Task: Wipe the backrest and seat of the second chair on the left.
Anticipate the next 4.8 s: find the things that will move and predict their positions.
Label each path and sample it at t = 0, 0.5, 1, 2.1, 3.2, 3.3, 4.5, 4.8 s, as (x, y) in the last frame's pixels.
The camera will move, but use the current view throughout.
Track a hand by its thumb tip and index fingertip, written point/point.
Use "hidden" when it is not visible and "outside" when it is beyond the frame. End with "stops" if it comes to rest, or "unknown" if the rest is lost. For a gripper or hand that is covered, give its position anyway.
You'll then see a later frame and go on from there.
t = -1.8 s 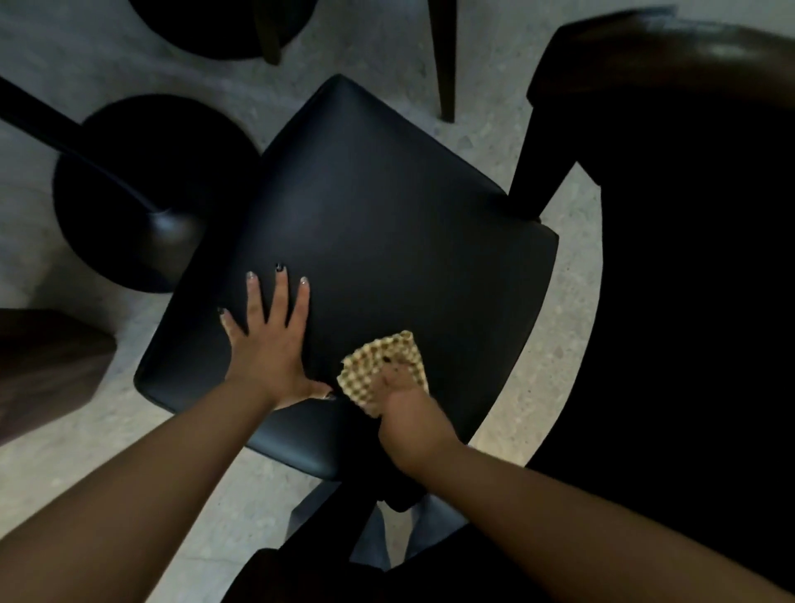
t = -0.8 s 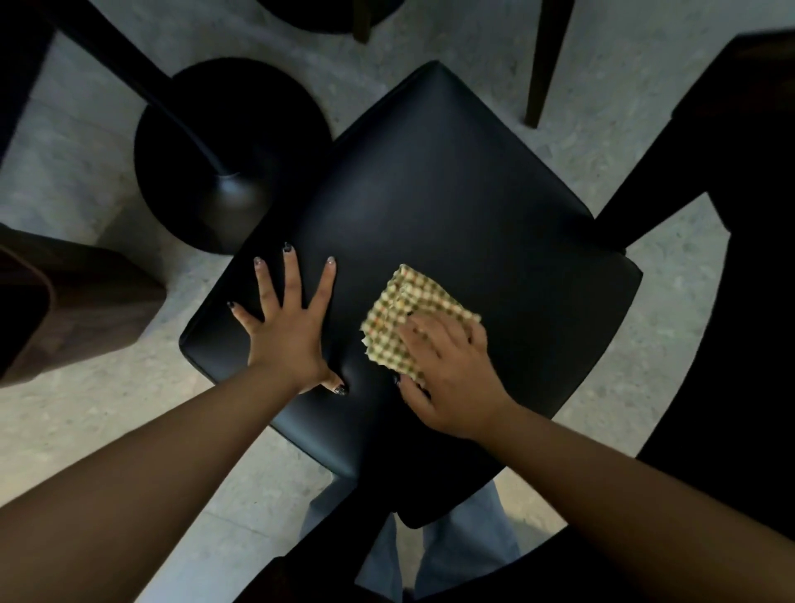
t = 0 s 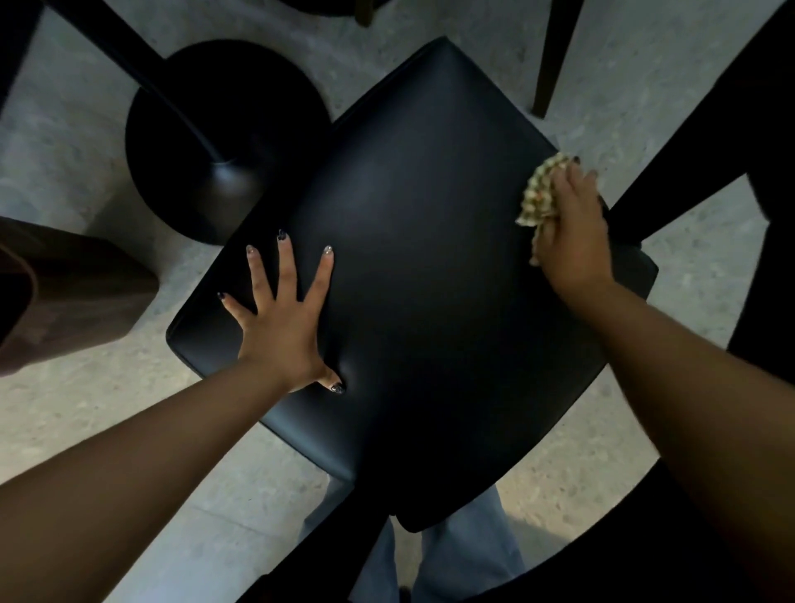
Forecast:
beige checkered rag: (547, 199) (360, 368) (420, 172) (471, 64) (463, 449) (381, 456) (437, 95) (273, 192)
left hand: (349, 395)/(328, 248) (266, 392)/(287, 248) (268, 381)/(286, 247) (270, 377)/(283, 245) (267, 378)/(289, 246) (266, 375)/(288, 245) (262, 365)/(280, 245) (265, 354)/(280, 243)
right hand: (555, 224)/(563, 169) (365, 385)/(344, 362) (401, 200)/(422, 152) (470, 72)/(470, 60) (411, 428)/(456, 423) (371, 429)/(396, 432) (420, 118)/(435, 75) (270, 203)/(250, 204)

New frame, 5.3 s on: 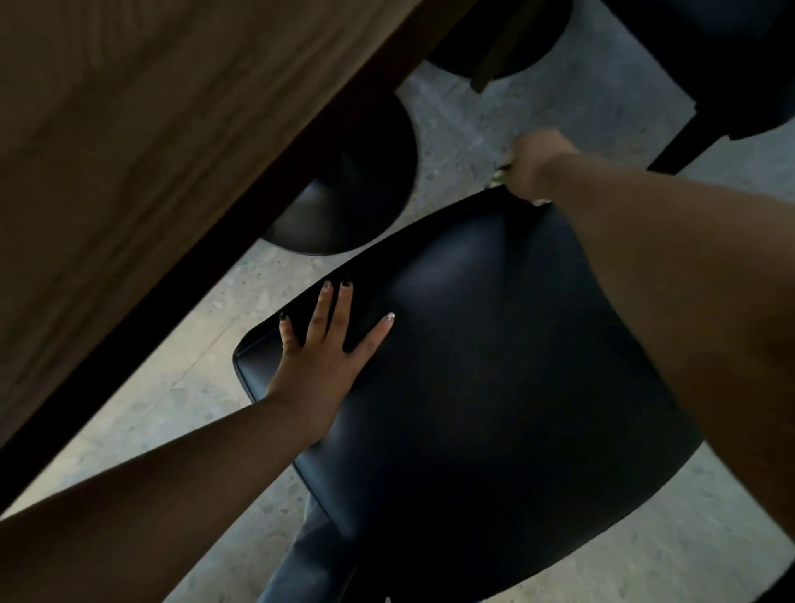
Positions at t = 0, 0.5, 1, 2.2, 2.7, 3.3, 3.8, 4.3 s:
beige checkered rag: (509, 178) (458, 257) (593, 581) hidden hidden hidden hidden hidden
left hand: (320, 391)/(382, 306) (312, 417)/(379, 308) (418, 566)/(389, 477) unknown
right hand: (512, 178)/(518, 168) (466, 291)/(421, 241) (660, 569)/(554, 519) unknown

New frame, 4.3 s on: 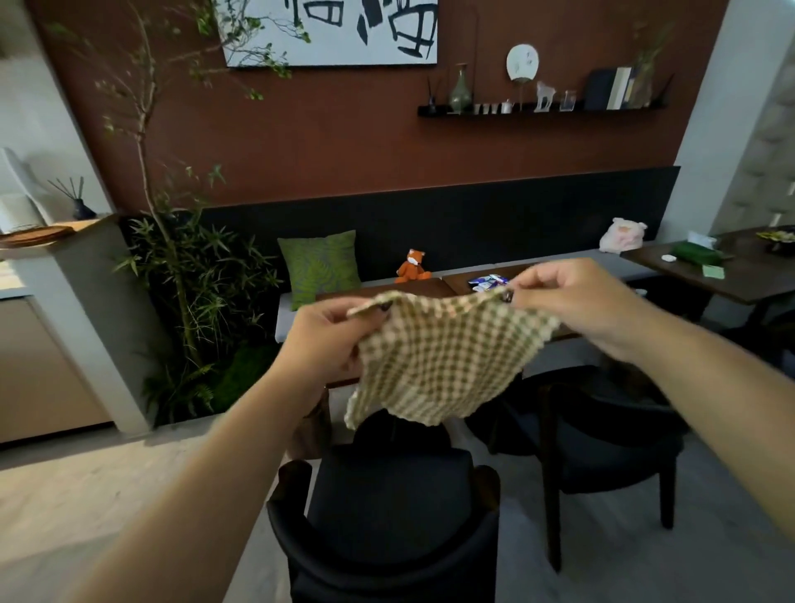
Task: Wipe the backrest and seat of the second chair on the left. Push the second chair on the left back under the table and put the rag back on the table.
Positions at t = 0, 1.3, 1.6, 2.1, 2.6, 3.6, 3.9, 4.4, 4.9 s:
beige checkered rag: (441, 354) (526, 446) (555, 288) (491, 314) (452, 328) (344, 565) (371, 589) (410, 581) (442, 546)
left hand: (384, 307)/(390, 314) (469, 426)/(484, 412) (465, 302)/(488, 296) (435, 294)/(444, 299) (432, 310)/(457, 316) (353, 536)/(346, 537) (380, 567)/(373, 580) (446, 538)/(428, 576) (468, 511)/(444, 538)
right hand: (506, 300)/(497, 297) (602, 422)/(585, 424) (656, 299)/(644, 284) (540, 298)/(546, 289) (455, 340)/(459, 292) (387, 548)/(402, 549) (412, 545)/(428, 550) (448, 533)/(471, 530) (482, 501)/(498, 492)

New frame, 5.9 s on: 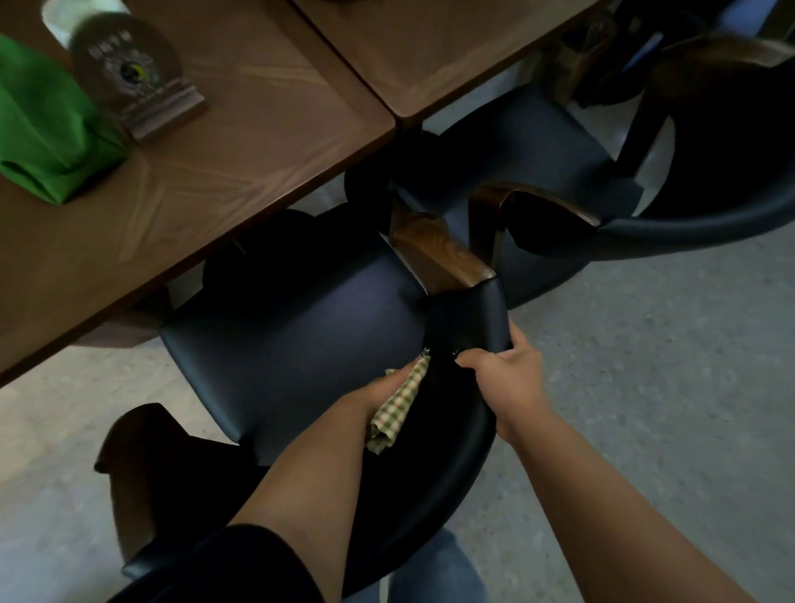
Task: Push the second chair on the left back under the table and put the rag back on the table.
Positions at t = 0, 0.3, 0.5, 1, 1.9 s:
beige checkered rag: (397, 405) (391, 403) (388, 404) (333, 353) (270, 139)
black padded chair with wooden arms: (317, 354) (310, 353) (311, 352) (337, 368) (337, 368)
left hand: (431, 344)/(414, 375) (412, 354)/(411, 374) (417, 353)/(404, 378) (316, 279)/(333, 276) (229, 148)/(187, 104)
right hand: (459, 358)/(476, 316) (453, 352)/(473, 310) (453, 346)/(475, 305) (375, 318)/(386, 218) (288, 109)/(285, 65)

